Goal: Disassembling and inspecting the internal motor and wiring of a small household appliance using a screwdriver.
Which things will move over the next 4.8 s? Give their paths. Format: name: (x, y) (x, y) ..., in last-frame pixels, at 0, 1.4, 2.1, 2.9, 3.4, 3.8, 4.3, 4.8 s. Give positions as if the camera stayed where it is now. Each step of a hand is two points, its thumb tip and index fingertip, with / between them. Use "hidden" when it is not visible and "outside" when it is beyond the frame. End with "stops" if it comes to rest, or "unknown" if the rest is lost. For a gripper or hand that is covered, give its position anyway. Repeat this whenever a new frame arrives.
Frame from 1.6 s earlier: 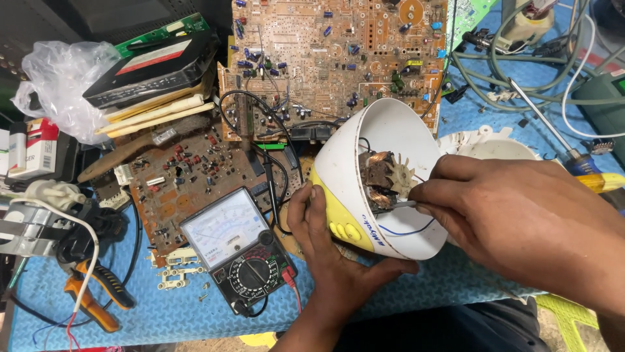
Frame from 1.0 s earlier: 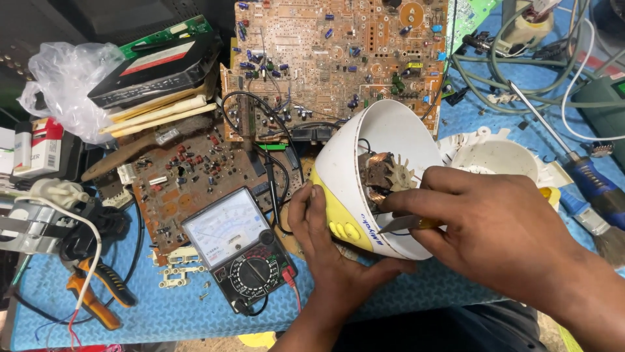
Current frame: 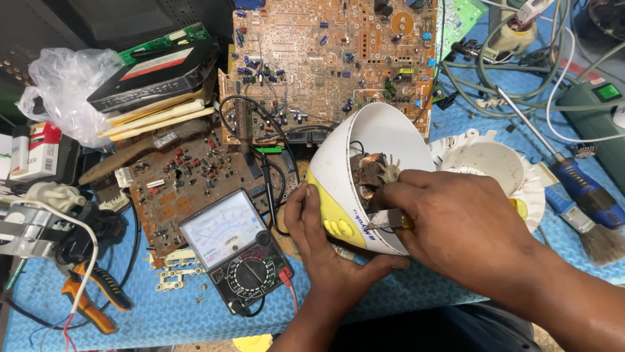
yellow utility knife: (439, 216) (536, 226) (523, 227) (520, 220) (516, 214) (517, 209) (513, 204) (510, 203)
right hand: (407, 226)/(390, 205) (435, 246)/(408, 208) (413, 239)/(398, 212) (418, 232)/(383, 209) (417, 235)/(388, 214) (418, 238)/(384, 213) (418, 242)/(382, 210) (416, 243)/(379, 210)

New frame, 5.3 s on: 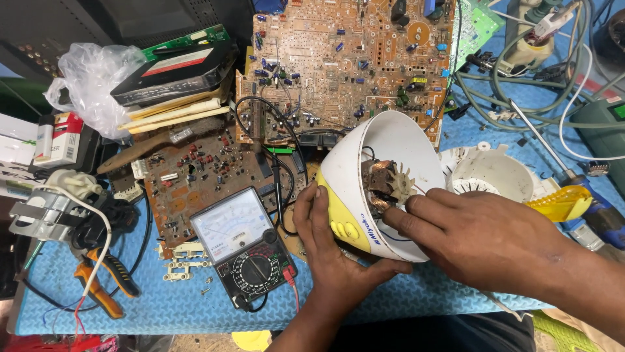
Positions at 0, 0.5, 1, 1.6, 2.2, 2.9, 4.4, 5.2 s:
white and yellow blender motor housing: (381, 186) (381, 185) (384, 184) (392, 179) (408, 185) (376, 185) (368, 187) (382, 183)
yellow utility knife: (518, 210) (535, 218) (535, 242) (602, 251) (591, 214) (572, 248) stops
left hand: (408, 269)/(321, 193) (406, 269)/(320, 191) (404, 267)/(316, 189) (406, 262)/(320, 190) (419, 285)/(329, 190) (412, 280)/(337, 232) (391, 251)/(328, 219) (430, 320)/(361, 276)
right hand: (422, 247)/(388, 212) (436, 254)/(405, 228) (483, 238)/(461, 202) (553, 235)/(543, 206) (543, 202)/(549, 174) (549, 186)/(560, 175) (378, 200)/(384, 181) (574, 275)/(566, 266)

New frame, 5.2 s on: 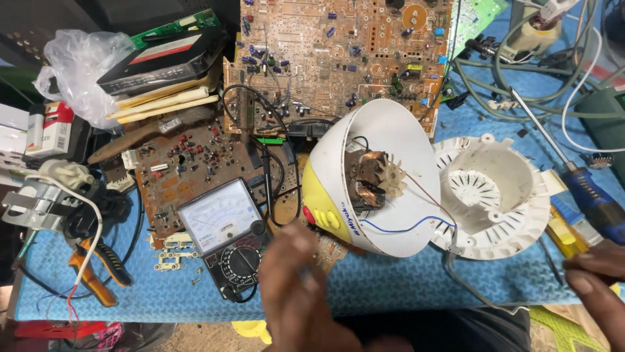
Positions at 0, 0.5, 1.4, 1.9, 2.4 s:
white and yellow blender motor housing: (372, 177) (372, 177) (381, 170) (388, 181) (388, 184)
yellow utility knife: (566, 238) (566, 238) (592, 214) (579, 229) (569, 220)
left hand: (410, 321)/(339, 275) (534, 339)/(519, 340) (385, 257)/(363, 152) (413, 268)/(373, 204) (431, 272)/(388, 232)

